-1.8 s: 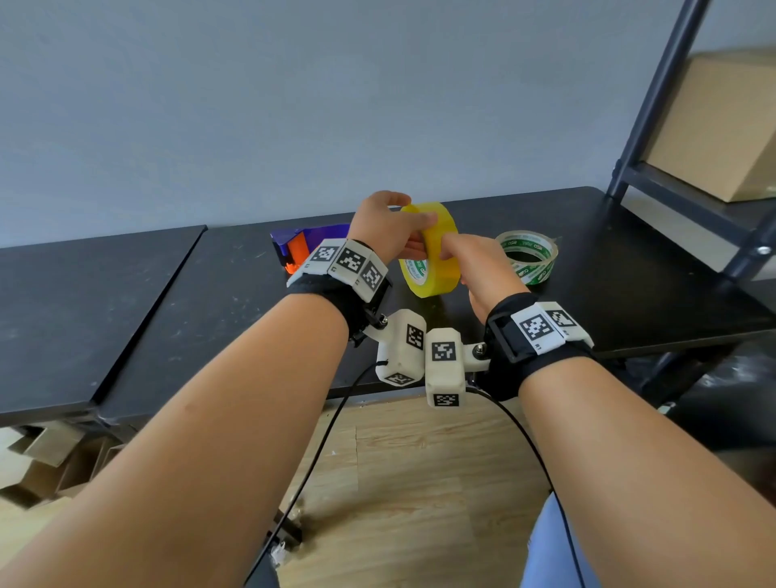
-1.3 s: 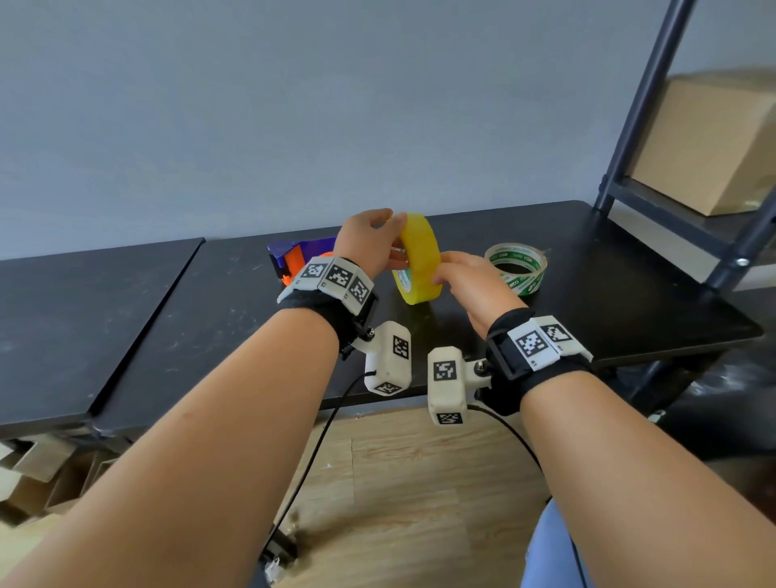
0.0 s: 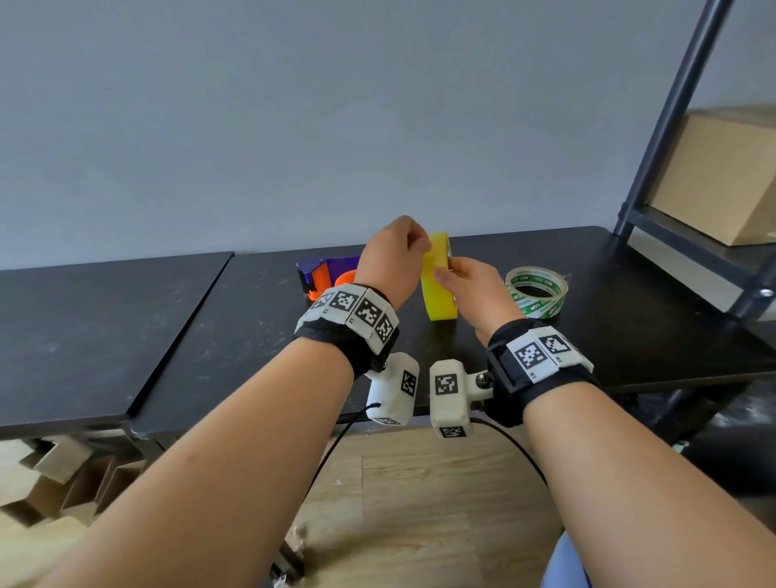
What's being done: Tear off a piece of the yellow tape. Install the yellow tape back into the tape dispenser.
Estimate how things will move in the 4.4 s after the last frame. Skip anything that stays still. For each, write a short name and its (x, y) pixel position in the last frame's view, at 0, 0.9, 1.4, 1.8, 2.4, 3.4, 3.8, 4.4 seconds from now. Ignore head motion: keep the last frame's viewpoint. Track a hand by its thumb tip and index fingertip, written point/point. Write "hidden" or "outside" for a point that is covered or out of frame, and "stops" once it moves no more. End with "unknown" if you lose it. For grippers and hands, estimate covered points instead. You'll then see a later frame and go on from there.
yellow tape roll: (438, 276) (428, 281) (434, 282) (430, 285) (429, 292) (420, 297) (410, 294) (383, 312)
left hand: (420, 236)/(425, 240) (401, 224)/(405, 229) (417, 221)/(427, 225) (387, 212)/(394, 216) (373, 208)/(381, 210) (356, 207)/(350, 201) (328, 210)/(323, 200) (286, 247)/(308, 234)
right hand: (435, 269)/(438, 278) (419, 294)/(419, 288) (421, 284)/(427, 284) (421, 279)/(427, 269) (412, 267)/(415, 288) (392, 295)/(417, 254) (406, 279)/(412, 251) (396, 296)/(405, 267)

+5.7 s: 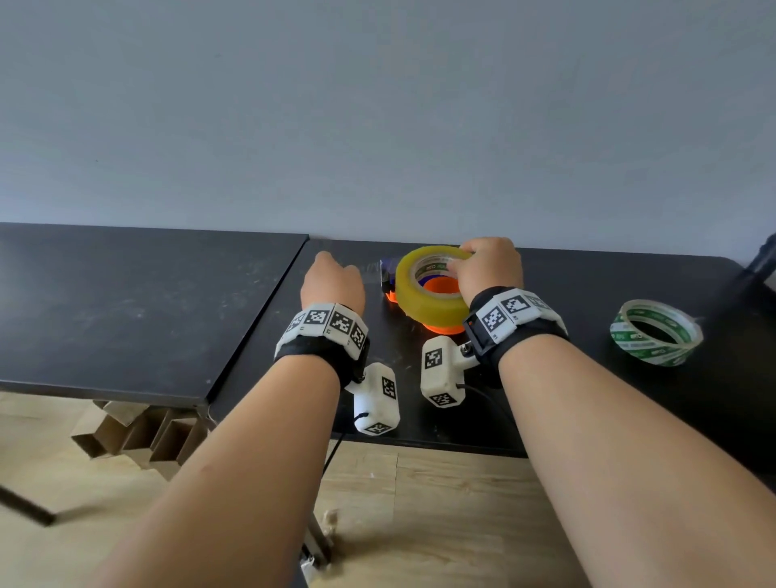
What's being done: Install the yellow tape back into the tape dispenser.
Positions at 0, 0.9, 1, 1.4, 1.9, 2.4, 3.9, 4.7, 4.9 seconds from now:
yellow tape roll: (435, 285) (445, 288) (442, 288) (435, 310) (427, 318) (438, 313) (469, 310) (466, 314) (472, 305)
orange and blue tape dispenser: (422, 292) (422, 292) (422, 292) (422, 292) (417, 291) (437, 275) (475, 294) (478, 302) (483, 296)
left hand: (341, 269)/(335, 270) (351, 267)/(344, 265) (352, 267)/(343, 265) (351, 276)/(342, 272) (345, 277)/(338, 273) (372, 231)/(364, 246) (487, 215)/(443, 236) (495, 303)/(471, 258) (495, 297)/(476, 275)
right hand: (452, 257)/(460, 245) (468, 260)/(464, 245) (469, 261)/(461, 245) (457, 270)/(454, 244) (447, 291)/(437, 271) (463, 297)/(460, 279) (489, 236)/(484, 240) (515, 256)/(508, 247) (520, 257)/(515, 260)

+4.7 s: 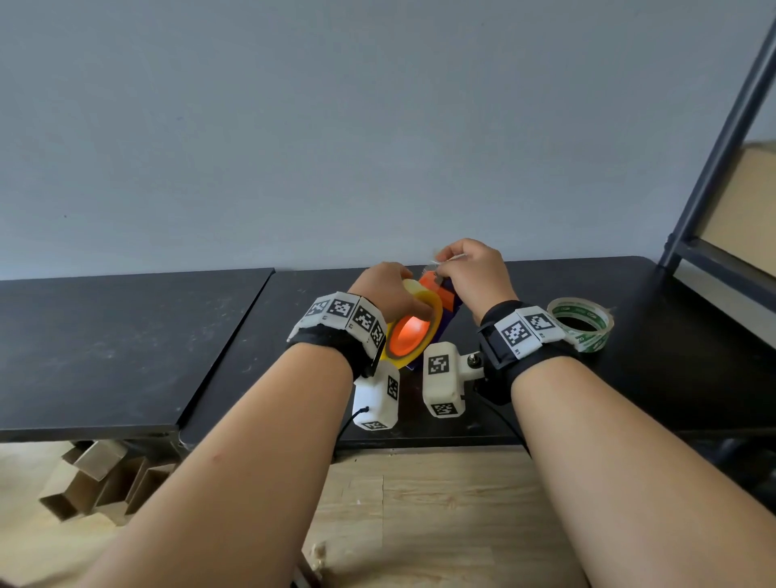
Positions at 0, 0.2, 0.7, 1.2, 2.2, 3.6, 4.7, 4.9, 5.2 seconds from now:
yellow tape roll: (410, 324) (413, 316) (411, 313) (417, 316) (423, 313) (421, 313) (413, 313) (409, 315) (408, 322)
orange and blue tape dispenser: (427, 314) (430, 308) (430, 297) (439, 301) (444, 302) (445, 298) (436, 290) stops
left hand: (432, 311)/(411, 275) (431, 306)/(416, 289) (428, 305)/(411, 284) (431, 314)/(413, 300) (435, 320)/(416, 296) (431, 314)/(440, 278) (427, 307)/(413, 274) (427, 309)/(418, 278) (429, 315)/(424, 302)
right hand: (445, 269)/(437, 263) (447, 270)/(445, 273) (446, 258)/(440, 269) (464, 267)/(448, 263) (474, 270)/(470, 271) (470, 259)/(472, 262) (468, 263)/(467, 255) (466, 265)/(459, 254) (468, 268)/(455, 260)

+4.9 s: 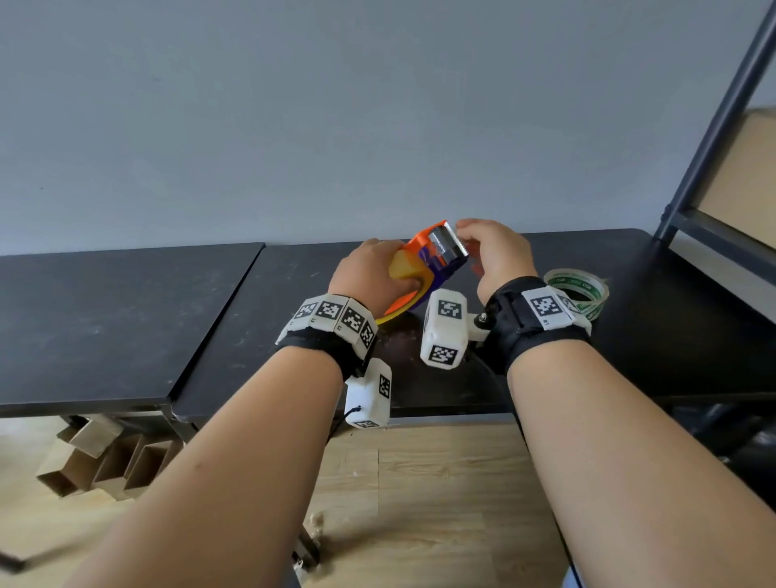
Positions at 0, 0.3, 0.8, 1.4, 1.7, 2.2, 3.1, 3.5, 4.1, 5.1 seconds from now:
yellow tape roll: (403, 285) (401, 292) (401, 298) (403, 296) (401, 294) (406, 290) (400, 289) (398, 293) (409, 296) (426, 301)
orange and blue tape dispenser: (429, 261) (430, 264) (424, 274) (429, 278) (427, 278) (428, 272) (413, 264) (401, 266) (403, 263) (411, 267)
left hand: (421, 279)/(412, 248) (422, 284)/(418, 271) (420, 283)/(412, 269) (424, 290)/(423, 258) (418, 288)/(420, 252) (417, 275)/(417, 239) (400, 194)/(400, 206) (373, 191)/(374, 205) (361, 192)/(365, 204) (379, 183)/(382, 191)
right hand: (461, 233)/(453, 222) (463, 235)/(450, 228) (477, 275)/(456, 241) (420, 322)/(420, 281) (421, 316)/(425, 279) (416, 307)/(426, 277) (388, 291)/(417, 266) (391, 253)/(395, 282) (395, 256)/(404, 278) (404, 250)/(416, 282)

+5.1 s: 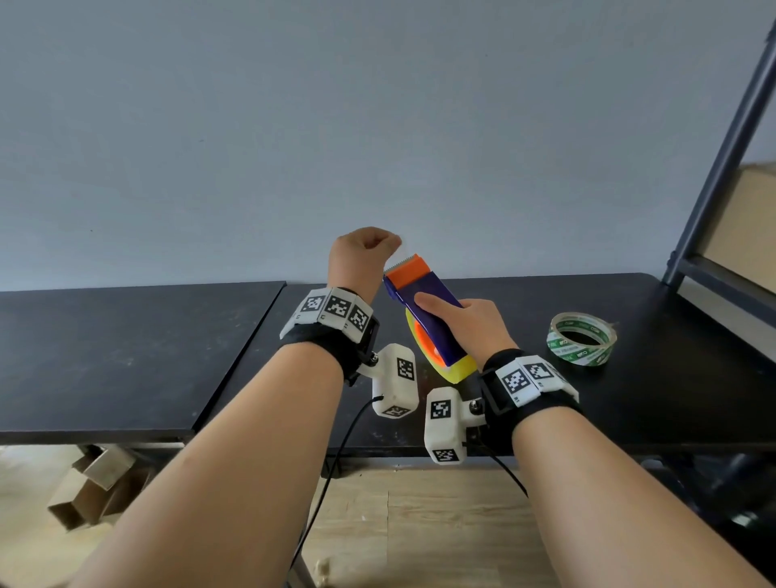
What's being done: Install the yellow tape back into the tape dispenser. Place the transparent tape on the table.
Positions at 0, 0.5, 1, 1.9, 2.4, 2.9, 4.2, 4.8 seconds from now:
yellow tape roll: (438, 343) (439, 344) (443, 341) (465, 328) (476, 322) (459, 334) stops
orange and blue tape dispenser: (424, 310) (428, 311) (434, 306) (428, 313) (423, 329) (430, 328) stops
small torn piece of tape: hidden hidden (396, 243) (374, 277) (366, 284) (425, 284) hidden hidden
left hand: (396, 234)/(398, 240) (401, 253)/(407, 261) (390, 228)/(401, 233) (363, 270)/(377, 269) (363, 264)/(368, 273) (414, 259)/(422, 269) (561, 331)/(541, 342) (538, 322)/(534, 325)
right hand: (417, 294)/(428, 323) (418, 291)/(430, 322) (426, 288)/(436, 322) (424, 315)/(441, 317) (402, 324)/(435, 321) (436, 276)/(428, 292) (577, 329)/(588, 339) (576, 337)/(589, 335)

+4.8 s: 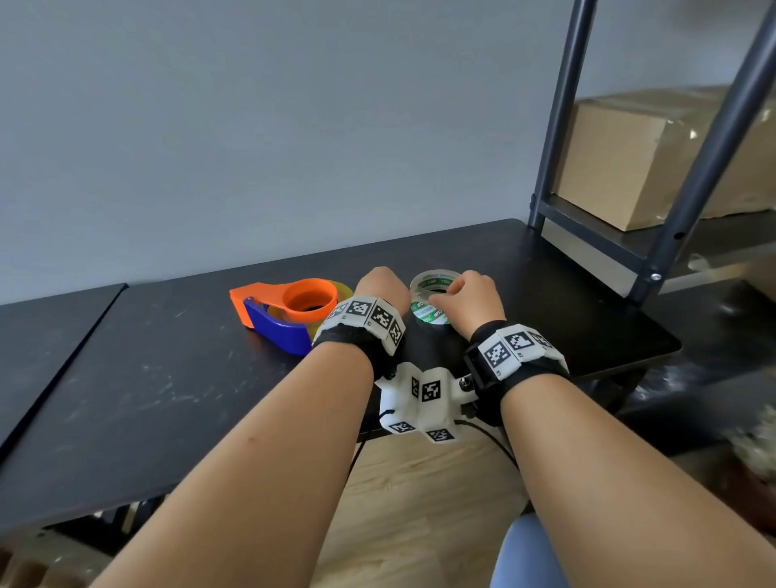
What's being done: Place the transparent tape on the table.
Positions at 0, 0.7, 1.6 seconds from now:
yellow tape roll: (320, 310) hidden (281, 329)
orange and blue tape dispenser: (287, 314) (263, 306) (256, 303)
transparent tape roll with green and white core: (435, 296) (420, 287) (350, 309)
left hand: (396, 287)/(397, 291) (357, 305)/(336, 306) (252, 338)/(259, 336)
right hand: (436, 297)/(449, 292) (425, 298)/(416, 295) (367, 323)/(354, 315)

